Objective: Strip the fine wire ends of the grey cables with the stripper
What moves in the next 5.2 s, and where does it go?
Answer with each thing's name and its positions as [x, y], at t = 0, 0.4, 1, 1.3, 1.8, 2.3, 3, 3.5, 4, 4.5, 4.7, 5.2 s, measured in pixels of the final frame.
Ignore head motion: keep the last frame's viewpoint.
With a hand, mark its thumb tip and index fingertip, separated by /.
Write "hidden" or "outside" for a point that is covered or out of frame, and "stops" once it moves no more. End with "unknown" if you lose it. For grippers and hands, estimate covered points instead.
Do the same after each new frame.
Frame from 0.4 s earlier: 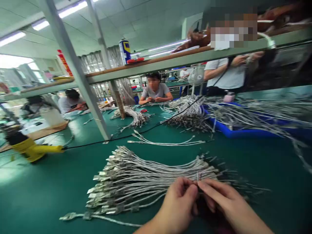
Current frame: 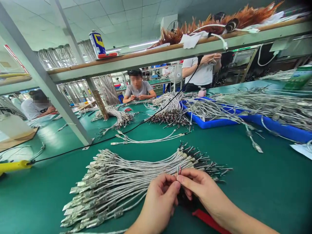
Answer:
grey cable with metal plug and fine wire ends: [178, 177] [179, 178] [179, 180] [178, 181] [177, 180] [176, 183] [179, 183] [180, 181] [180, 183] [181, 184] [180, 181] [180, 184]
left hand: [183, 179]/[180, 187] [183, 179]/[179, 182] [184, 180]/[181, 188] [180, 184]/[185, 193] [183, 184]/[185, 185] [179, 185]/[174, 184] [185, 182]/[178, 186] [187, 185]/[180, 190] [188, 189]/[178, 191] [187, 188]/[179, 192] [184, 182]/[178, 189] [183, 184]/[176, 189]
right hand: [176, 175]/[178, 181] [179, 168]/[183, 179] [179, 174]/[183, 184] [179, 170]/[182, 180] [179, 179]/[180, 182] [176, 178]/[179, 184] [179, 180]/[184, 186] [179, 178]/[185, 183] [178, 180]/[183, 185] [179, 180]/[185, 184] stops

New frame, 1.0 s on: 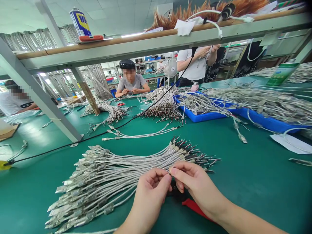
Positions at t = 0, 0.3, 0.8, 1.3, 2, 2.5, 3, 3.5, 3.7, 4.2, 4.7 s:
left hand: [174, 173]/[171, 181] [170, 177]/[175, 186] [173, 177]/[175, 178] [170, 178]/[164, 178] [175, 175]/[168, 180] [176, 178]/[170, 183] [178, 182]/[168, 184] [177, 180]/[169, 185] [174, 175]/[168, 182] [173, 177]/[167, 183] [176, 181]/[167, 182]
right hand: [169, 167]/[173, 177] [170, 163]/[172, 173] [170, 172]/[170, 175] [167, 172]/[170, 177] [169, 174]/[174, 179] [169, 171]/[175, 176] [168, 173]/[173, 178] [169, 173]/[175, 177] [169, 172]/[174, 176] [171, 173]/[174, 178] [172, 172]/[172, 175]

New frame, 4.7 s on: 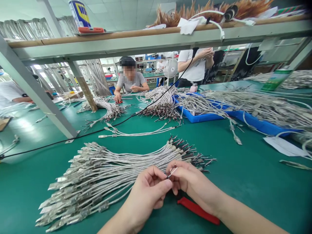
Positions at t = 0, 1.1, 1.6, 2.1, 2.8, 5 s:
grey cable with metal plug and fine wire ends: [169, 176] [167, 178] [167, 179] [164, 172] [166, 175] hidden
left hand: [173, 179]/[164, 180] [172, 183]/[163, 184] [173, 186]/[163, 183] [164, 169]/[163, 173] [168, 173]/[163, 178] unknown
right hand: [169, 171]/[168, 173] [173, 177]/[169, 182] [175, 170]/[175, 177] [168, 166]/[166, 167] [165, 171]/[169, 179] unknown

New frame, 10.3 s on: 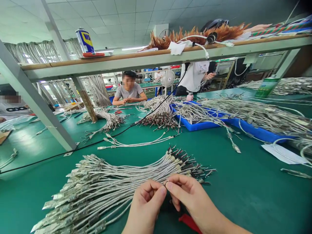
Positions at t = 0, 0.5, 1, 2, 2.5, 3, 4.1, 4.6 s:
left hand: [166, 185]/[163, 194] [171, 187]/[167, 187] [166, 182]/[164, 193] [163, 184]/[163, 193] [164, 185]/[164, 194] [165, 185]/[163, 195] [166, 185]/[162, 193] [167, 184]/[162, 192]
right hand: [165, 181]/[165, 189] [167, 174]/[171, 185] [165, 178]/[165, 185] [164, 182]/[166, 186] [163, 183]/[168, 191] [163, 184]/[169, 189] [163, 182]/[166, 187] [161, 182]/[167, 194]

